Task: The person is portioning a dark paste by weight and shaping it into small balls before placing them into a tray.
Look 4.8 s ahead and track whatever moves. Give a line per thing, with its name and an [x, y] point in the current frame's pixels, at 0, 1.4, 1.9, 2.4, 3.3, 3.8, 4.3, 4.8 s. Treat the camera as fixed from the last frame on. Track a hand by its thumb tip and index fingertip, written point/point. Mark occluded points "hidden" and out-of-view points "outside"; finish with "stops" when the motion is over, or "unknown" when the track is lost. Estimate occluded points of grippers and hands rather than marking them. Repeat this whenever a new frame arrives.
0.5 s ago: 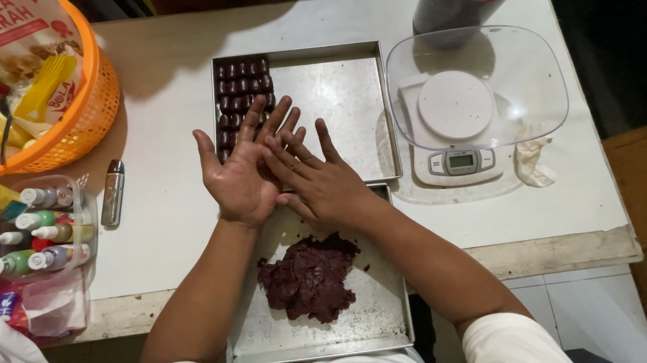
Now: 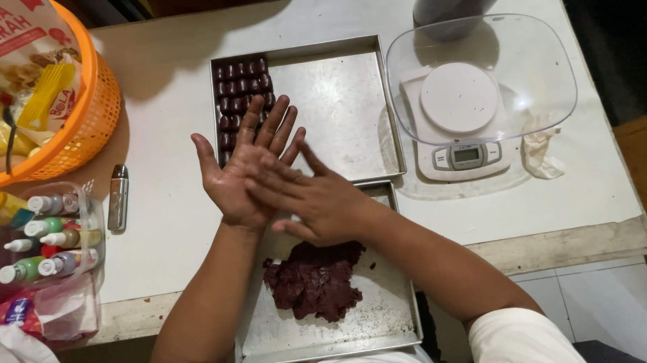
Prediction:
small dark paste roll: hidden [308, 137] [312, 130] [303, 137] [270, 120] stops
left hand: [193, 136]/[259, 97] [293, 144]/[309, 138] [235, 127]/[237, 119] [169, 120]/[188, 116] [169, 118]/[195, 114] stops
right hand: [272, 224]/[248, 175] [300, 155]/[303, 121] [307, 147]/[308, 117] [301, 147]/[298, 123] [271, 158]/[269, 134] [302, 288]/[293, 272] [322, 294]/[294, 257] [325, 291]/[309, 258]

